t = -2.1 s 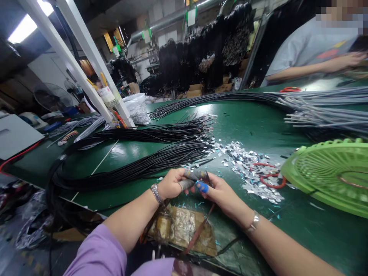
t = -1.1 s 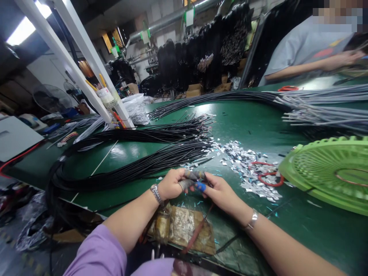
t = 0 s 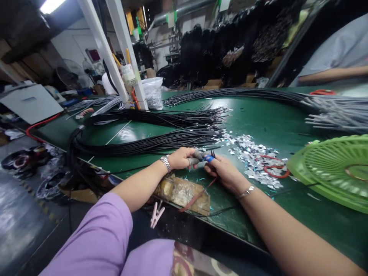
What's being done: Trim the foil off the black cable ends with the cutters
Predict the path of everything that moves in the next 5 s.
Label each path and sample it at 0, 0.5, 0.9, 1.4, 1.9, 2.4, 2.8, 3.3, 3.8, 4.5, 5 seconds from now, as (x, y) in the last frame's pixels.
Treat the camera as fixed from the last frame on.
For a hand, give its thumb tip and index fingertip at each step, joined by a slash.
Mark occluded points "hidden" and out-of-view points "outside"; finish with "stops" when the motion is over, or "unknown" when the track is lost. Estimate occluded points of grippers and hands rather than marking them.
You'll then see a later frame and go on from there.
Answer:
left hand: (197, 162)/(200, 162) (199, 161)/(198, 160) (199, 162)/(195, 160) (199, 160)/(192, 159) (201, 158)/(195, 159) (197, 168)/(194, 167) (194, 164)/(191, 166) (201, 165)/(190, 163) (197, 168)/(189, 167) (202, 162)/(191, 163) (198, 168)/(193, 168)
right hand: (201, 155)/(201, 161) (198, 163)/(200, 165) (200, 161)/(199, 162) (197, 158)/(197, 158) (202, 162)/(202, 162) (201, 165)/(208, 169) (204, 166)/(208, 166) (202, 164)/(212, 165) (200, 166)/(207, 172) (205, 153)/(207, 160) (197, 158)/(204, 166)

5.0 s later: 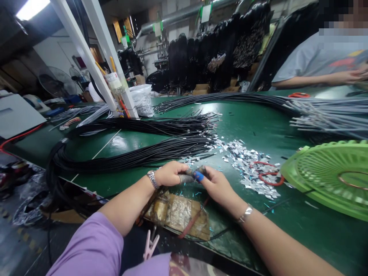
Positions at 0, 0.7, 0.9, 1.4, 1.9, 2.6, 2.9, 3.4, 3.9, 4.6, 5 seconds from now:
small cutters with red strap: (205, 173) (210, 174) (206, 176) (208, 172) (208, 173) (212, 175) (219, 170) (214, 173) (212, 174) stops
right hand: (191, 172)/(200, 179) (196, 175)/(201, 179) (198, 179)/(203, 184) (196, 176)/(205, 177) (194, 175)/(195, 177) (200, 170)/(204, 173) (204, 164)/(208, 170) (196, 172)/(200, 175) (194, 172)/(199, 175) (196, 171)/(199, 178) (193, 178)/(197, 176)

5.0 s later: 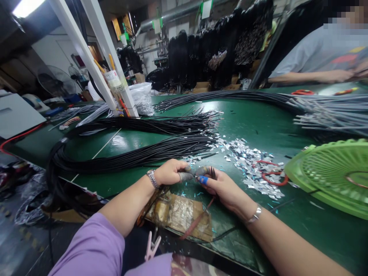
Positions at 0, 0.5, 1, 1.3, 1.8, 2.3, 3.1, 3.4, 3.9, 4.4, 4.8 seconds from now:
small cutters with red strap: (213, 175) (205, 181) (212, 173) (210, 173) (213, 173) (215, 175) (213, 174) (215, 174) (215, 173) (212, 175) (209, 176)
right hand: (195, 178)/(199, 176) (203, 182)/(198, 184) (201, 169)/(199, 169) (198, 173)/(202, 178) (198, 170)/(202, 175) (199, 172)/(202, 177) (195, 175)/(201, 177) (197, 172)/(203, 177) (199, 168)/(202, 176) (197, 171)/(199, 179) (191, 178)/(200, 180)

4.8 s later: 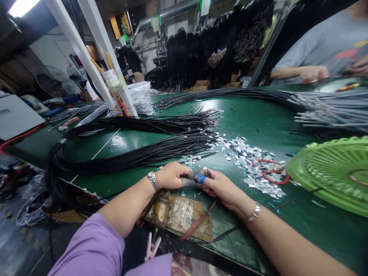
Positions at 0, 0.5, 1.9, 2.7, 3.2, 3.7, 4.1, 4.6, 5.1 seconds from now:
small cutters with red strap: (209, 176) (212, 175) (209, 181) (222, 175) (199, 248) outside outside (172, 266) (166, 262)
black cable with foil end: (190, 177) (194, 175) (192, 174) (182, 178) outside outside outside (144, 273) (147, 263)
left hand: (192, 185)/(186, 184) (192, 177)/(189, 179) (196, 175)/(187, 176) (176, 182)/(177, 179) outside outside outside outside/(143, 269) (145, 269)/(147, 257)
right hand: (191, 178)/(200, 180) (199, 175)/(197, 170) (205, 179)/(194, 171) (202, 170)/(203, 168) (184, 250)/(176, 248) outside outside (157, 244)/(161, 257) (155, 235)/(161, 246)

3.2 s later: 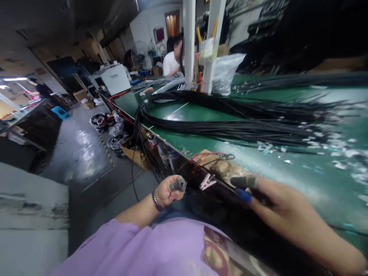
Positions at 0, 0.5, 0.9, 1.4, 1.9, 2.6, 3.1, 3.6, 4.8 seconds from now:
small cutters with red strap: (260, 197) (205, 212) (205, 208) (218, 200) (214, 196) (218, 200) (224, 206) (273, 189) (225, 220)
black cable with foil end: (182, 185) (189, 201) (193, 206) (195, 191) (198, 188) (198, 194) (196, 198) (191, 196) (205, 219)
left hand: (181, 184)/(181, 187) (190, 201)/(190, 202) (193, 210)/(188, 208) (196, 188)/(192, 192) (200, 187)/(195, 188) (199, 191)/(194, 195) (194, 198)/(189, 198) (191, 197)/(193, 199) (201, 219)/(200, 220)
right hand: (241, 192)/(232, 188) (206, 209)/(190, 195) (197, 209)/(200, 215) (212, 181)/(206, 194) (213, 175)/(210, 188) (219, 180)/(214, 194) (216, 189)/(211, 201) (261, 174)/(251, 178) (212, 222)/(215, 222)

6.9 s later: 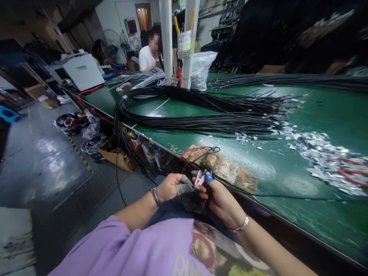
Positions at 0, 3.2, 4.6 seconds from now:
small cutters with red strap: (209, 190) (293, 149) (285, 147)
small bunch of black cables: hidden (272, 134) (263, 131)
left hand: (193, 190)/(189, 189) (271, 137)/(255, 149) (280, 140)/(255, 144)
right hand: (203, 172)/(197, 183) (271, 145)/(272, 147) (285, 135)/(268, 149)

